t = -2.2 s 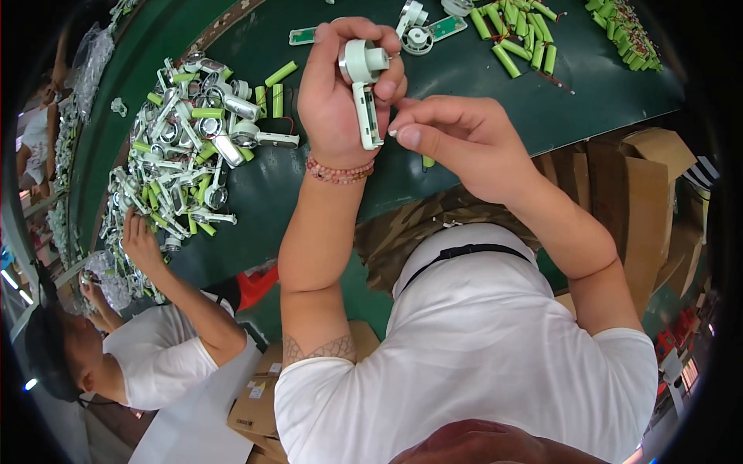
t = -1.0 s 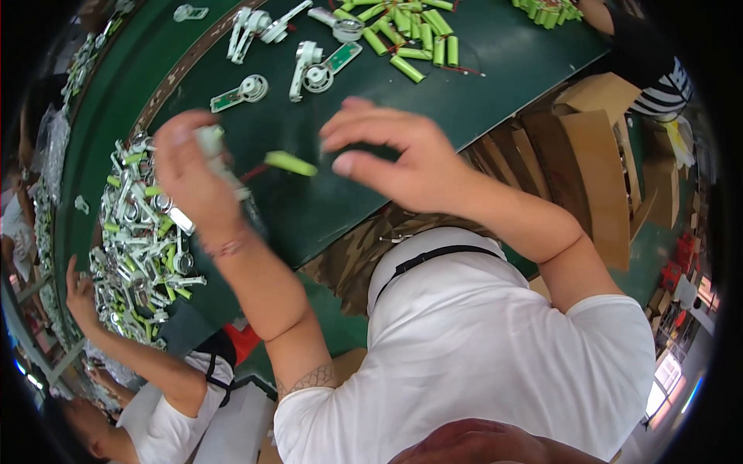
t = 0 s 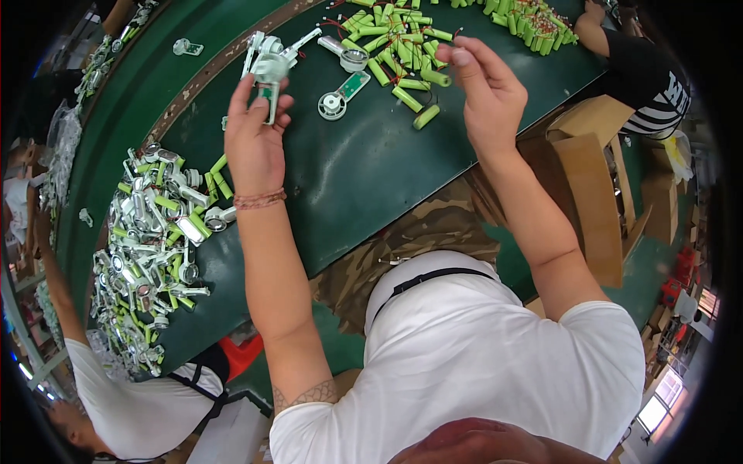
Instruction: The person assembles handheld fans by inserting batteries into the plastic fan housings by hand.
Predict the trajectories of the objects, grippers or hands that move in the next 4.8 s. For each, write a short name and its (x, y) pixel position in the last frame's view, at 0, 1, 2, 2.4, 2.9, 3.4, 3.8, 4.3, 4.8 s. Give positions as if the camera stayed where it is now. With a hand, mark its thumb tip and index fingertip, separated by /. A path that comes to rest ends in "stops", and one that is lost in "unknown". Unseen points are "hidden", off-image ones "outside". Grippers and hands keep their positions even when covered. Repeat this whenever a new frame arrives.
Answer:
pale mint fan housing: (269, 74) (290, 137) (305, 147) (318, 145) (137, 210) hidden hidden hidden hidden
green battery with wire lead: (435, 78) (365, 181) (349, 207) (355, 211) (189, 205) hidden hidden hidden hidden
pale mint fan housing: hidden hidden hidden hidden (188, 37) (188, 37) (188, 37) (187, 47) (187, 56)
left hand: (264, 102)/(255, 79) (244, 105)/(296, 85) (266, 101)/(324, 104) (282, 101)/(340, 101) (106, 198)/(112, 187) (131, 111)/(112, 112) (192, 56)/(163, 67) (227, 22)/(196, 16) (177, 74)/(175, 65)
right hand: (455, 56)/(451, 41) (347, 154)/(337, 155) (333, 192)/(332, 193) (337, 194)/(335, 194) (401, 122)/(388, 110) (427, 131)/(418, 124) (456, 25)/(450, 16) outside outside

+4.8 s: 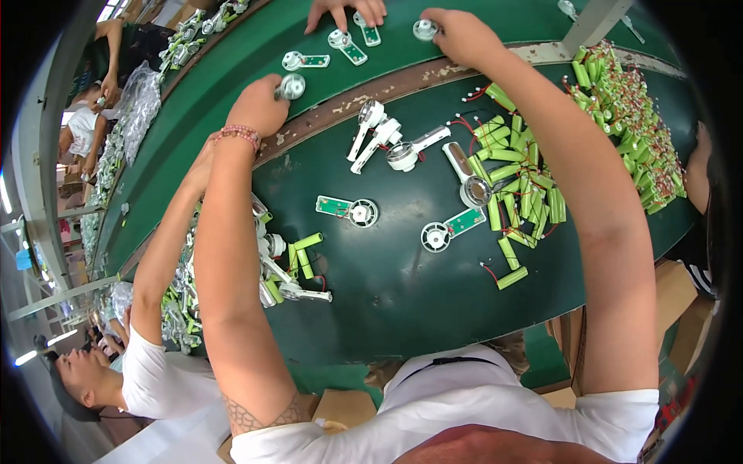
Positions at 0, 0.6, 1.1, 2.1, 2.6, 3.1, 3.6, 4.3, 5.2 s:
pale mint fan housing: (290, 87) (306, 75) (393, 173) (381, 299) (408, 308) (387, 300) (362, 329) (368, 333) (236, 293)
pale mint fan housing: (426, 30) (480, 132) (431, 197) (436, 218) stops
green battery with wire lead: (512, 277) (512, 277) (512, 277) (464, 290) (441, 318) (459, 318) (430, 342) (419, 351) (288, 262)
left hand: (277, 98)/(276, 84) (290, 77)/(294, 54) (388, 171)/(380, 142) (421, 288)/(402, 247) (442, 298)/(430, 268) (411, 285)/(413, 241) (368, 276)/(391, 239) (394, 298)/(405, 269) (251, 251)/(225, 237)
right hand: (434, 39)/(428, 16) (495, 170)/(496, 118) (470, 219)/(476, 185) (502, 284)/(490, 276) (452, 302)/(447, 287) (450, 297)/(446, 280) (417, 324)/(412, 315) (404, 332)/(402, 328) (534, 230)/(540, 213)

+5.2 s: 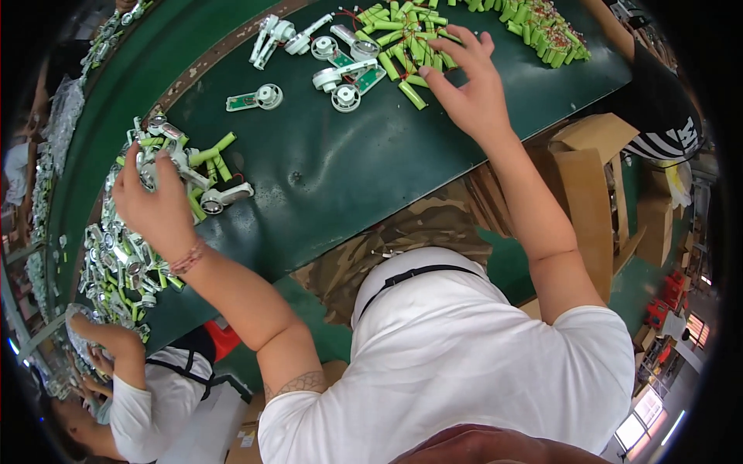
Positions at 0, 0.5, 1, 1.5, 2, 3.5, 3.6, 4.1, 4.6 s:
pale mint fan housing: (338, 75) (344, 78) (280, 87) (328, 128) (331, 147) (314, 156) stops
green battery with wire lead: hidden (424, 69) (421, 86) (372, 93) (349, 122) hidden (363, 193) hidden hidden
left hand: (168, 145)/(144, 138) (330, 102)/(338, 79) (243, 81)/(259, 66) (356, 99)/(351, 85) (345, 101)/(352, 100) (319, 96)/(345, 80) (313, 94)/(343, 80) stops
right hand: (432, 69)/(432, 53) (430, 60)/(427, 48) (428, 70)/(428, 59) (390, 85)/(381, 74) (359, 109)/(359, 95) (337, 179)/(336, 181) stops

